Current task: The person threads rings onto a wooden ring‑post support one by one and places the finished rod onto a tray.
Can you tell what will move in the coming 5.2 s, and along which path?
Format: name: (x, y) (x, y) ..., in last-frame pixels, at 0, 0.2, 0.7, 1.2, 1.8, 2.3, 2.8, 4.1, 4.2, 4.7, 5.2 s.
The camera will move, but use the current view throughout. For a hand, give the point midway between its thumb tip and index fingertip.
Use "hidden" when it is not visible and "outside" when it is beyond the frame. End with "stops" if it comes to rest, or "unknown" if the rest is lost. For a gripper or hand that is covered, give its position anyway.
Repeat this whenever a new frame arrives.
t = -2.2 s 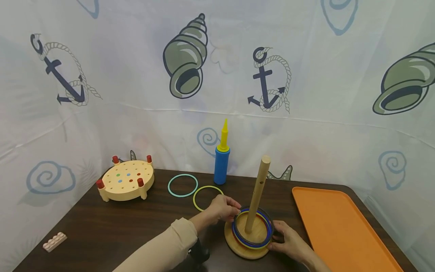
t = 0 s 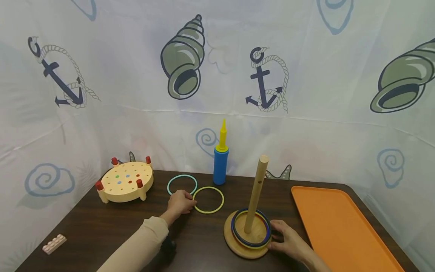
yellow-green ring: (209, 199) (209, 204) (206, 208) (205, 209) (206, 206) (208, 197) (214, 184) (255, 172) (258, 174) (262, 184) (255, 199)
left hand: (189, 201) (188, 202) (186, 204) (184, 204) (184, 203) (187, 196) (193, 184) (230, 169) (232, 172) (239, 182) (233, 194)

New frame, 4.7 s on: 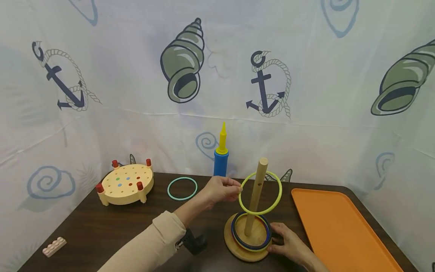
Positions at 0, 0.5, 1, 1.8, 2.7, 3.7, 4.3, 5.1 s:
yellow-green ring: (260, 193) (254, 207) (251, 219) (251, 227) stops
left hand: (236, 189) (230, 201) (226, 212) (228, 216) (224, 217) (168, 188) (164, 191) (164, 193)

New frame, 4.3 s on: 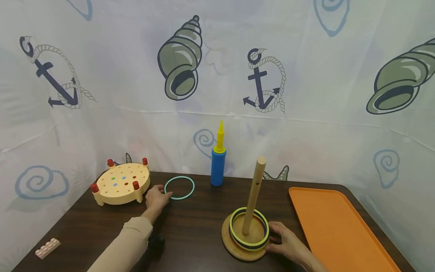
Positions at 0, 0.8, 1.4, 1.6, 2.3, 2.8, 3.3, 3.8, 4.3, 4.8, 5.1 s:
turquoise ring: (179, 187) (180, 190) (183, 197) (184, 200) (185, 204) (187, 206) (194, 200) (208, 190) (225, 174) (249, 169) (257, 175)
left hand: (161, 190) (162, 192) (162, 196) (163, 197) (165, 201) (167, 203) (175, 199) (188, 187) (205, 173) (226, 166) (233, 171)

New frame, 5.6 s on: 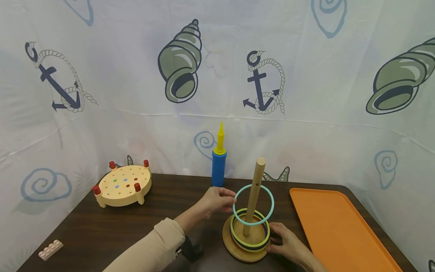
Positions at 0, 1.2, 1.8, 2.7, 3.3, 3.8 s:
turquoise ring: (254, 205) (250, 225) stops
left hand: (230, 198) (227, 215) (228, 216) (235, 197) (248, 202) (248, 203)
right hand: (257, 236) (257, 236) (257, 236) (257, 236) (257, 236) (273, 225)

